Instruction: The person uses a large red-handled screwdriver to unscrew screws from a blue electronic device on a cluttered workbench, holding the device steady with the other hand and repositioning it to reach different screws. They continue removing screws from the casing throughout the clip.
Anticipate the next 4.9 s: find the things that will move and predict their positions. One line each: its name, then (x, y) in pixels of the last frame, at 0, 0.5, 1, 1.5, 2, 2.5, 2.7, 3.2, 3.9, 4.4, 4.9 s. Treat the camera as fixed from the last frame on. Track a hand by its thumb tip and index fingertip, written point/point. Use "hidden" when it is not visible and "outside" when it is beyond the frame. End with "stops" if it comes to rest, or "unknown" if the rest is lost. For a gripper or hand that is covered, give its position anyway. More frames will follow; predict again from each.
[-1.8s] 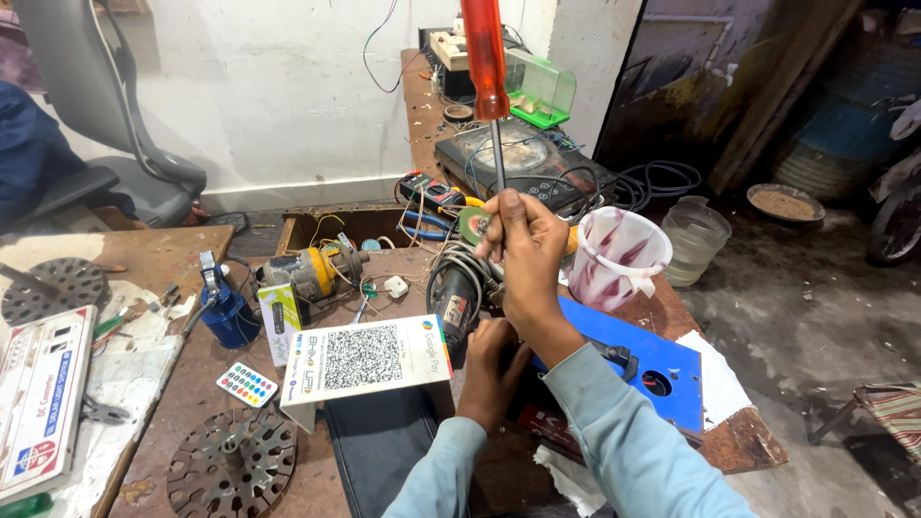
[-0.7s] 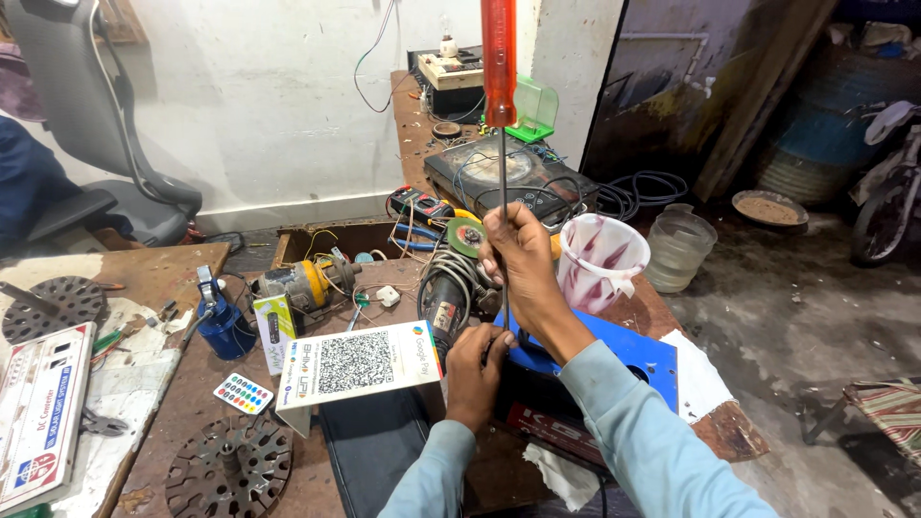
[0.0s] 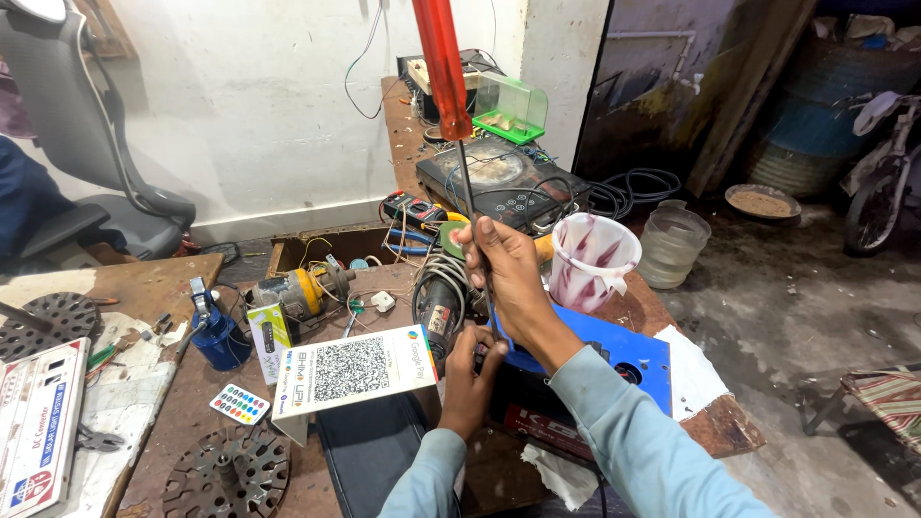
large red-handled screwdriver: (462, 150) (441, 154) (470, 150) (444, 154) (466, 148) (471, 144) (475, 143) (462, 148) (429, 152) (476, 153) (488, 148)
left hand: (503, 344)/(489, 345) (490, 349)/(495, 335) (492, 348)/(497, 335) (486, 331)/(495, 319) (502, 331)/(505, 317) (501, 331)/(507, 321) (502, 329)/(511, 318) (510, 335)/(494, 330) (505, 346)/(509, 342) (511, 350)/(514, 342) (512, 353)/(511, 328)
right hand: (485, 220)/(460, 241) (470, 230)/(462, 239) (493, 226)/(469, 242) (474, 232)/(463, 250) (497, 226)/(470, 240) (494, 222)/(477, 245) (500, 220)/(479, 241) (491, 228)/(474, 251) (470, 226)/(458, 243) (508, 224)/(491, 251) (509, 219)/(491, 243)

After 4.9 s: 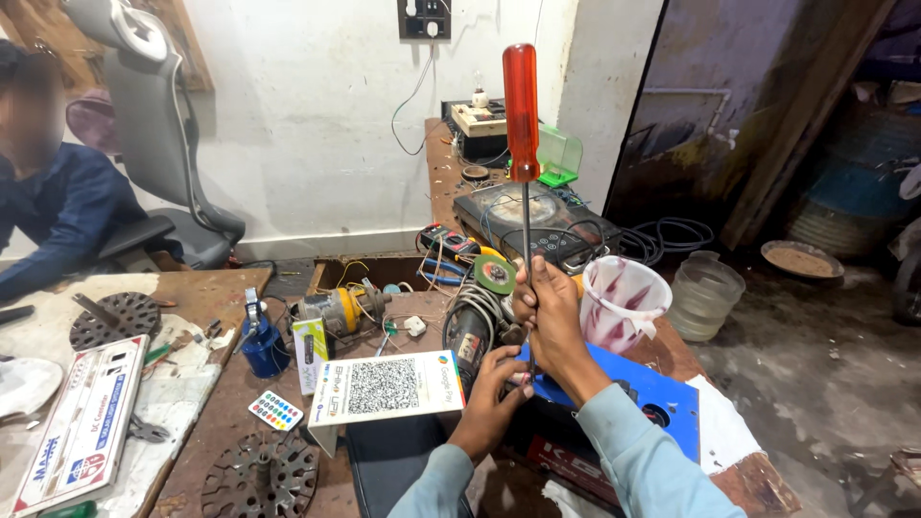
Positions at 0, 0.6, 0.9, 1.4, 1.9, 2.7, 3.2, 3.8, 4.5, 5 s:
large red-handled screwdriver: (525, 190) (532, 183) (533, 185) (485, 218) (514, 178) (515, 190) (517, 185) (524, 180) (525, 177) (492, 185)
left hand: (536, 389)/(536, 364) (536, 389)/(532, 366) (535, 387)/(533, 367) (532, 392)/(533, 380) (537, 391)/(540, 371) (533, 389)/(532, 377) (535, 388)/(531, 378) (540, 383)/(526, 379) (541, 385)/(527, 376) (544, 386)/(526, 386)
right hand: (541, 257)/(522, 279) (544, 255)/(524, 277) (544, 255)/(524, 278) (503, 292)/(506, 286) (525, 258)/(530, 259) (523, 262)/(530, 270) (523, 259)/(525, 266) (535, 252)/(515, 265) (537, 255)/(516, 260) (518, 258)/(503, 276)

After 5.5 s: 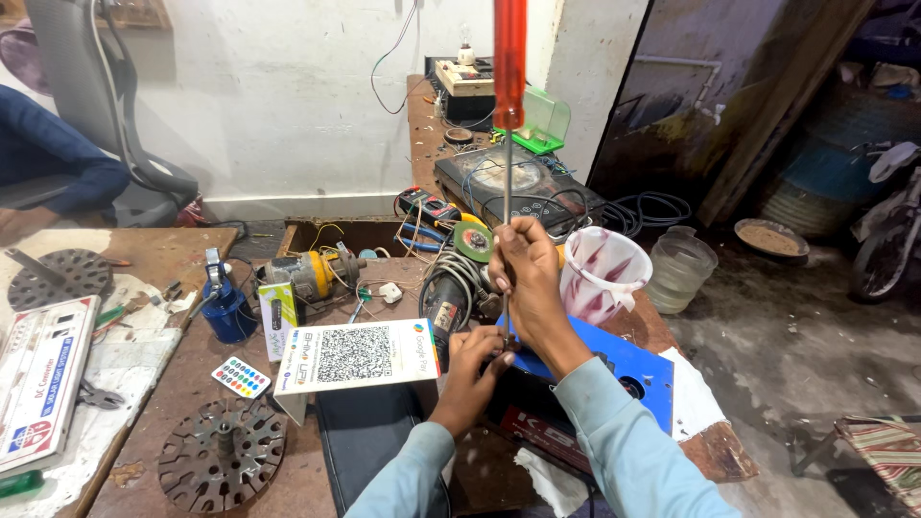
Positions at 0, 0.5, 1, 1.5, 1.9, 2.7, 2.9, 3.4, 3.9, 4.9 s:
large red-handled screwdriver: (508, 140) (484, 145) (473, 162) (517, 143) (510, 141) (461, 161) (481, 152) (479, 157) (535, 148) (762, 195)
left hand: (514, 358)/(512, 348) (515, 357)/(505, 350) (516, 354)/(505, 351) (517, 352)/(501, 352) (509, 354)/(509, 346) (509, 358)/(509, 352) (511, 357)/(504, 351) (509, 363)/(506, 353) (505, 360)/(503, 351) (654, 366)/(641, 355)
right hand: (509, 228)/(503, 236) (504, 224)/(487, 244) (481, 237)/(481, 247) (522, 215)/(503, 244) (506, 224)/(507, 223) (481, 237)/(473, 242) (503, 227)/(482, 248) (491, 236)/(481, 240) (535, 229)/(510, 238) (748, 277)/(716, 288)

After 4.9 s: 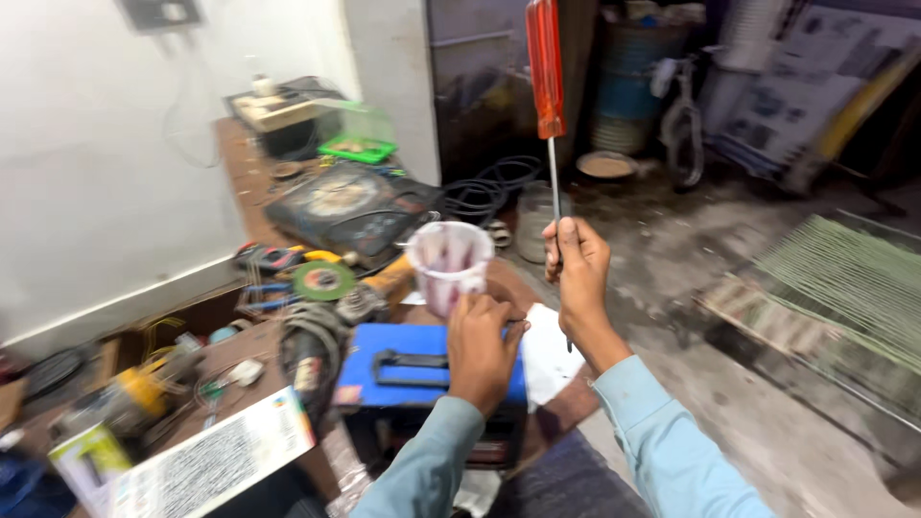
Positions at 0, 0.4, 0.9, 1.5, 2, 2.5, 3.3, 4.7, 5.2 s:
large red-handled screwdriver: (551, 147) (663, 193) (608, 224) (497, 95) (422, 152) (411, 152) (383, 150) (362, 160) (384, 164)
left hand: (527, 327)/(515, 321) (567, 378)/(562, 373) (544, 395)/(535, 369) (444, 277)/(438, 257) (376, 346)/(370, 328) (392, 343)/(394, 332) (392, 341)/(395, 328) (391, 339)/(382, 317) (394, 312)/(394, 319)
right hand: (568, 220)/(549, 238) (671, 258)/(650, 273) (632, 276)/(618, 293) (524, 175)/(505, 198) (425, 215)/(416, 246) (401, 215)/(392, 236) (387, 217)/(382, 240) (376, 228)/(363, 252) (357, 159)/(362, 137)

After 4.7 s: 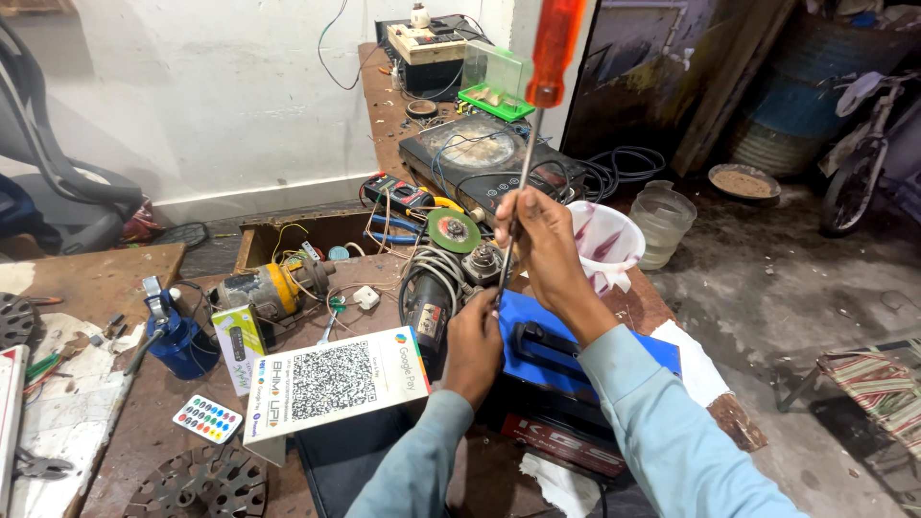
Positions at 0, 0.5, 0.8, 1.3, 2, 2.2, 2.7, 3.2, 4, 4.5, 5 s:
large red-handled screwdriver: (537, 118) (573, 128) (577, 113) (530, 109) (507, 112) (508, 112) (519, 118) (528, 110) (524, 107) (546, 103) (534, 110)
left hand: (496, 310)/(492, 286) (511, 285)/(508, 292) (512, 285)/(509, 287) (513, 280)/(505, 286) (498, 285)/(495, 287) (499, 283)/(494, 286) (503, 282)/(504, 268) (499, 279)/(505, 270) (507, 276)/(502, 267) (509, 281)/(510, 274) (501, 268)/(510, 265)
right hand: (528, 194)/(504, 216) (552, 117)/(553, 93) (572, 102)/(550, 91) (530, 143)/(525, 147) (504, 168)/(502, 168) (507, 164)/(493, 180) (526, 159)/(505, 193) (511, 163)/(507, 166) (539, 75)/(506, 85) (543, 61)/(528, 81) (574, 79)/(520, 77)

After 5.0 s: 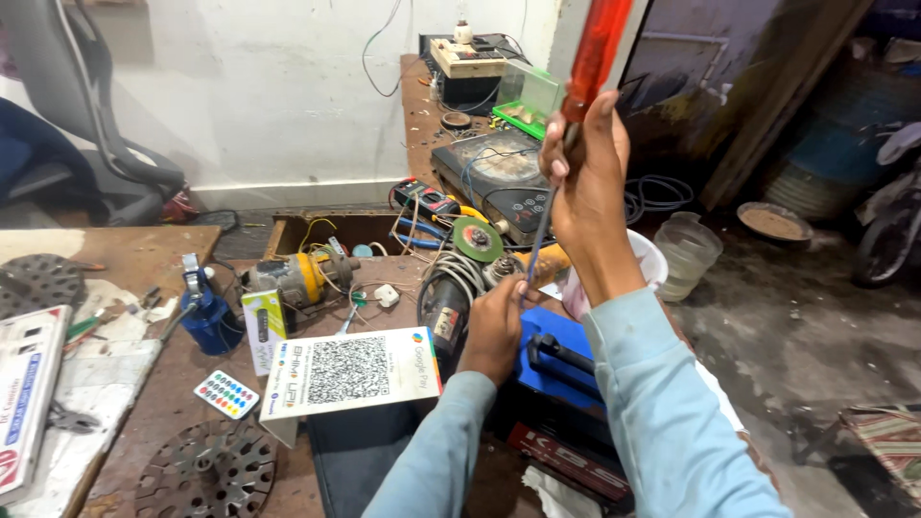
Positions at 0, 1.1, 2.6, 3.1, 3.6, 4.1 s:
large red-handled screwdriver: (570, 129) (558, 131) (548, 128) (556, 120) (533, 111) (534, 118)
left hand: (520, 282)/(530, 279) (520, 288)/(512, 291) (525, 289)/(518, 289) (529, 310)/(511, 301) (511, 319)/(506, 307) (507, 313)/(505, 304)
right hand: (612, 103)/(559, 98) (592, 97)/(561, 113) (552, 141)/(530, 156) (550, 187)/(531, 194) (516, 223)/(522, 215) (519, 215)/(511, 220)

